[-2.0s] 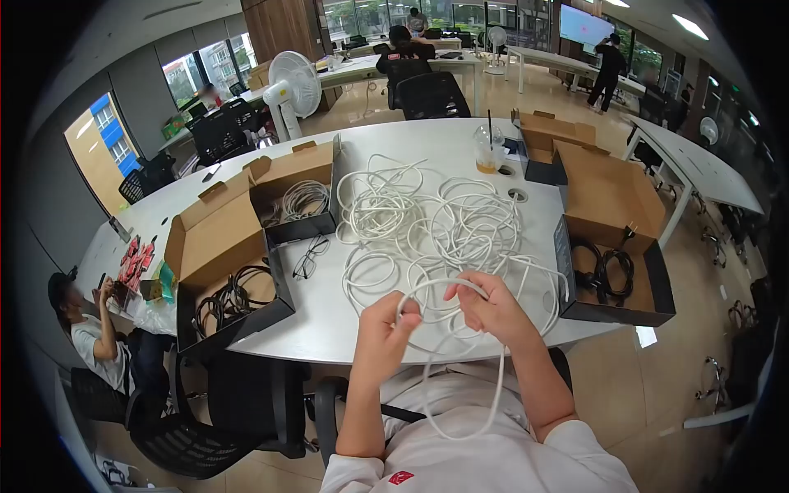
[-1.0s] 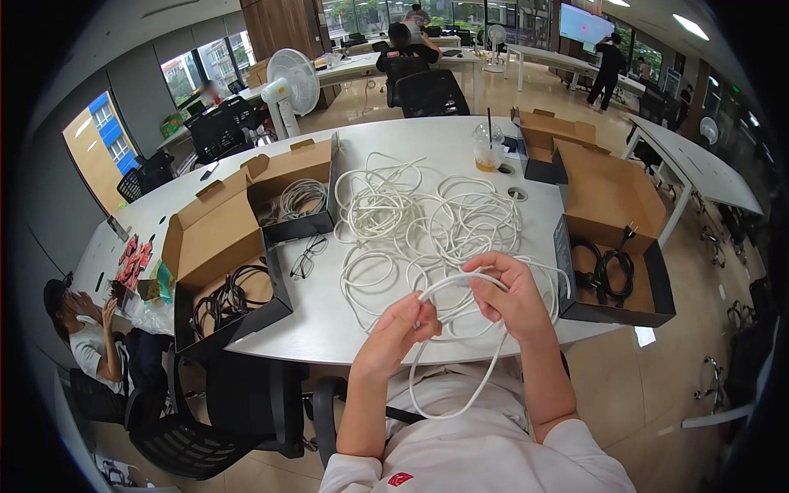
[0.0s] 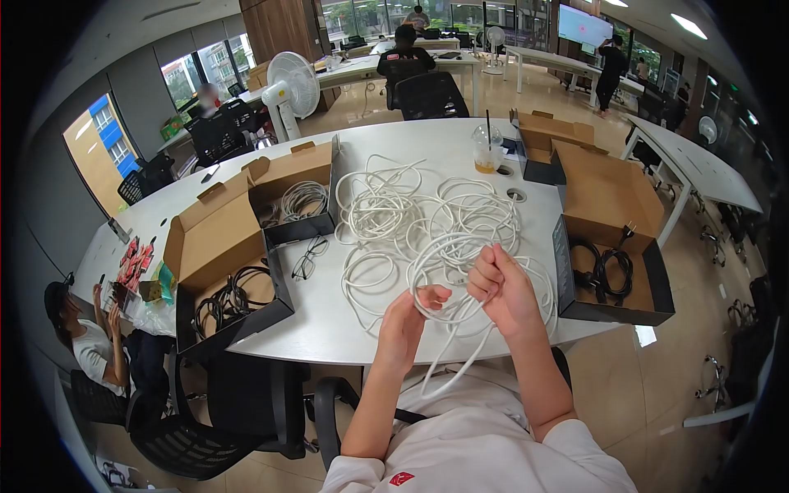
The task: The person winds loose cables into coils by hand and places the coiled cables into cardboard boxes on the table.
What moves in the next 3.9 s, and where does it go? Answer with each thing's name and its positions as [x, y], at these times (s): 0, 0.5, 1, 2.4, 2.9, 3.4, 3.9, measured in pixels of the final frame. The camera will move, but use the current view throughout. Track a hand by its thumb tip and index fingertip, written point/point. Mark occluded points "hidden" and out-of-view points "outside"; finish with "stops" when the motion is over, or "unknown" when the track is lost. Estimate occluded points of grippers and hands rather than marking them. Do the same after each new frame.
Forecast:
white cable: [449, 281] [445, 286] [412, 286] [429, 313] [425, 315] [422, 296] [359, 279]
left hand: [413, 299]/[427, 306] [434, 315]/[433, 305] [361, 278]/[376, 315] [388, 297]/[398, 334] [374, 297]/[377, 339] [367, 291]/[377, 330] [290, 299]/[313, 326]
right hand: [498, 245]/[494, 263] [487, 251]/[483, 266] [466, 284]/[478, 257] [436, 313]/[442, 265] [438, 298]/[441, 309] [462, 267]/[457, 286] [449, 328]/[446, 308]

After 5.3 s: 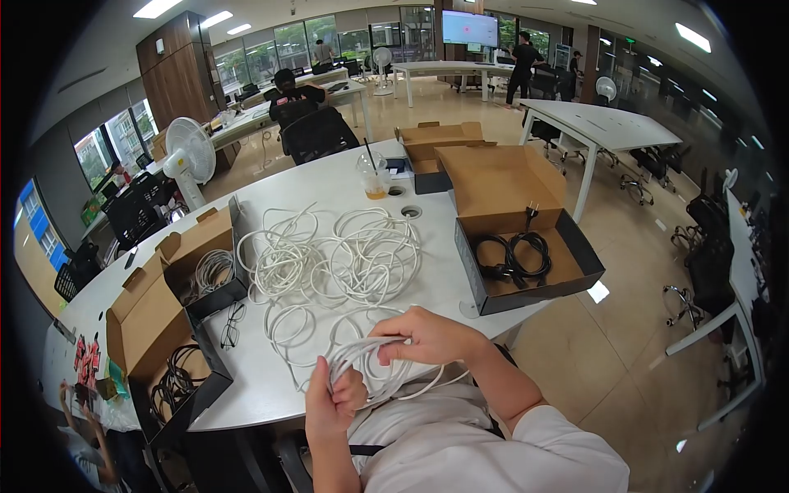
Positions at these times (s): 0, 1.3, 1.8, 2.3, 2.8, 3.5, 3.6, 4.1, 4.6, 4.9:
white cable: [367, 364] [367, 373] [399, 358] [309, 336] [307, 329] [356, 353] [356, 353] [274, 342] [267, 341] [289, 352]
left hand: [312, 356]/[334, 390] [328, 369]/[345, 342] [356, 331]/[370, 351] [261, 342]/[269, 360] [262, 339]/[280, 366] [329, 352]/[347, 377] [326, 355]/[342, 373] [222, 361]/[244, 383] [235, 363]/[267, 387] [313, 392]/[326, 382]
right hand: [383, 360]/[371, 347] [363, 329]/[395, 348] [390, 318]/[396, 322] [393, 335]/[390, 312] [391, 329]/[380, 300] [373, 324]/[363, 308] [373, 326]/[361, 311] [385, 327]/[387, 302] [371, 329]/[365, 307] [350, 373]/[339, 362]

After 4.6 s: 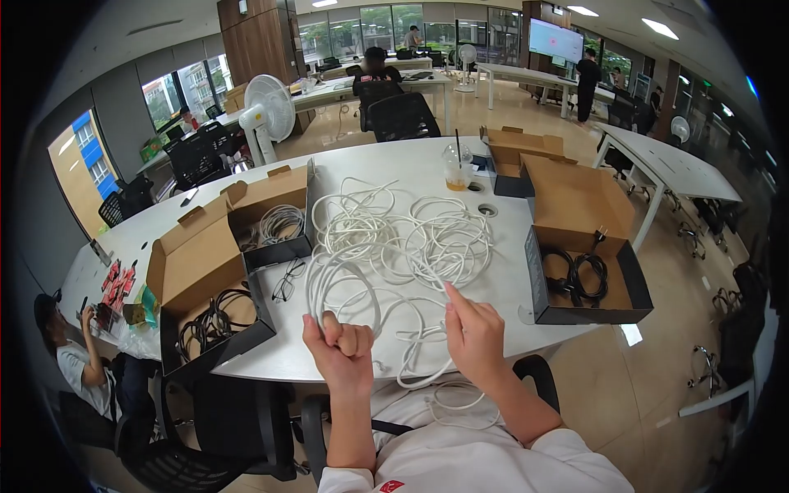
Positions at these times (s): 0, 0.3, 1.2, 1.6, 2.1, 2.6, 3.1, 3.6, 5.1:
white cable: [345, 298] [365, 313] [367, 301] [343, 293] [285, 273] [299, 270] [314, 267] [297, 259] [426, 331]
white cable: hidden hidden hidden hidden [422, 360] [426, 356] [425, 349] [429, 330] [451, 391]
left hand: [304, 314]/[331, 344] [389, 356]/[394, 351] [401, 322]/[394, 326] [394, 311]/[374, 314] [297, 273]/[312, 274] [293, 255]/[307, 276] [345, 263]/[340, 271] [299, 258]/[320, 279] [372, 306]/[380, 339]
right hand: [449, 309]/[450, 286] [419, 347]/[409, 334] [451, 349]/[454, 334] [457, 343]/[446, 317] [430, 353]/[426, 349] [447, 403]/[436, 404] [449, 352]/[443, 351] [453, 345]/[458, 342] [467, 292]/[455, 284]

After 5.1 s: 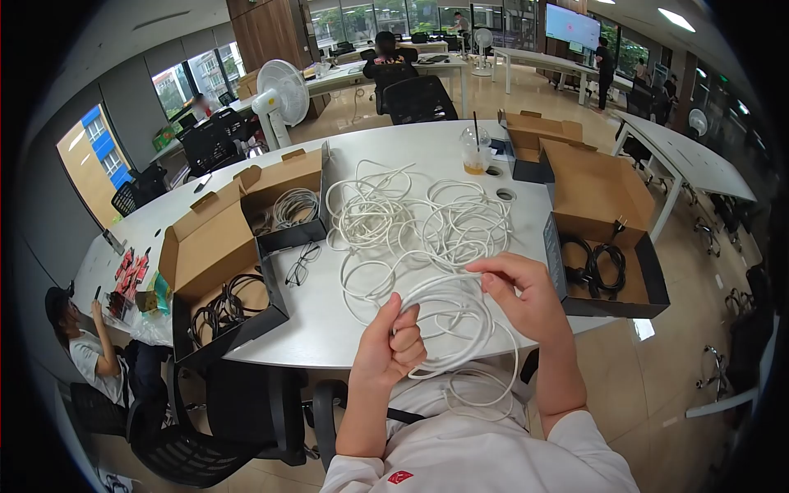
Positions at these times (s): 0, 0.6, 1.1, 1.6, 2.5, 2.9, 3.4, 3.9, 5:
white cable: [441, 320] [428, 316] [442, 319] [446, 329] [447, 324] [446, 317] [420, 312] [433, 316] [454, 312]
left hand: [387, 292]/[394, 327] [370, 300]/[381, 338] [393, 295]/[403, 333] [400, 307]/[398, 344] [405, 312]/[408, 354] [394, 302]/[399, 344] [368, 291]/[377, 328] [406, 318]/[403, 342] [415, 317]/[424, 347]
right hand: [486, 280]/[473, 272] [451, 304]/[465, 269] [450, 290]/[459, 282] [464, 335]/[467, 320] [461, 331]/[469, 314] [466, 292]/[477, 277] [448, 334]/[452, 319] [454, 310]/[442, 310] [453, 320]/[470, 317]

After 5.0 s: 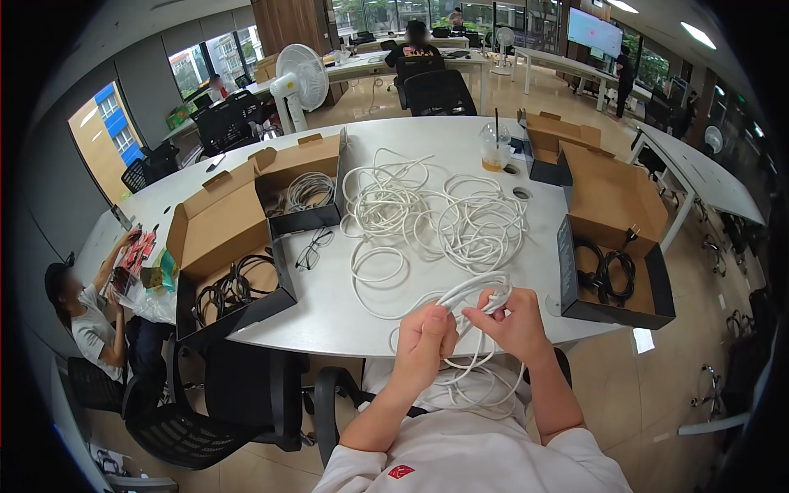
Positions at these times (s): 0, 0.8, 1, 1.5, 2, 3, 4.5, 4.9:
white cable: [471, 306] [449, 292] [455, 289] [451, 231] [506, 155] [545, 147] [498, 104] [498, 104]
clear plastic drink cup with straw: [494, 149] [494, 149] [494, 149] [494, 149] [494, 149] [494, 149] [454, 176] [443, 199]
left hand: [434, 307]/[440, 339] [389, 274]/[414, 288] [405, 277]/[423, 293] [406, 240]/[427, 256] [448, 268]/[447, 250] [435, 267]/[435, 270] [431, 270]/[432, 270] [430, 292]/[430, 286]
right hand: [468, 313]/[485, 312] [460, 322]/[470, 302] [462, 318]/[477, 298] [486, 263]/[483, 257] [537, 156]/[542, 155] [548, 125]/[556, 130] [453, 177]/[443, 138] [441, 191]/[436, 163]

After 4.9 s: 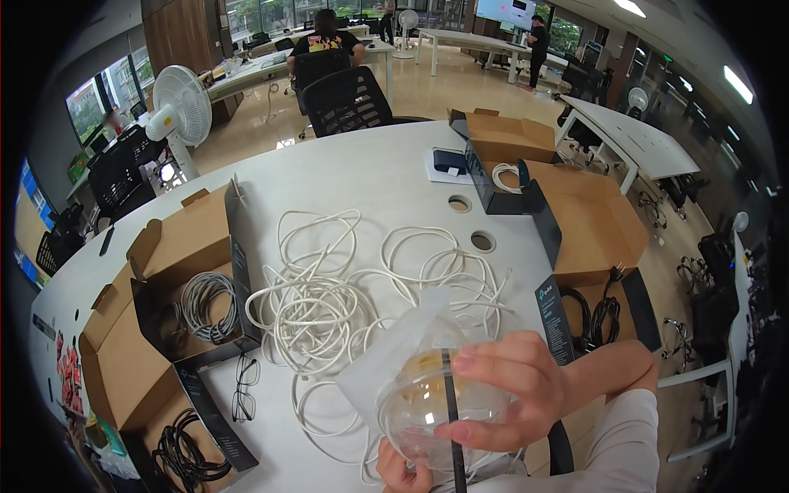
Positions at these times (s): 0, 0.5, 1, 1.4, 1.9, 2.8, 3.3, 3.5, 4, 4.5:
clear plastic drink cup with straw: [434, 401] [433, 414] [434, 410] [469, 354] [448, 177] [433, 180] stops
white cable: [394, 458] [394, 458] [394, 458] [394, 458] [394, 458] [394, 458] [394, 458] [394, 458] outside outside
dark smartphone: [450, 161] [450, 161] [450, 161] [450, 161] [451, 155] [453, 142] [467, 174] stops
left hand: [421, 453]/[420, 449] [427, 451]/[427, 447] [424, 451]/[424, 447] [424, 447]/[428, 444] [422, 447]/[430, 445] [423, 445]/[429, 443] [412, 482]/[422, 472] outside outside/[395, 487] outside
right hand: [445, 429]/[446, 433] [446, 453]/[443, 450] [440, 445]/[443, 442] [478, 397]/[486, 312] [441, 176]/[462, 136] [441, 149]/[464, 134] [492, 205]/[523, 216] [548, 306]/[548, 286] [515, 478]/[520, 431] [520, 432]/[511, 415]

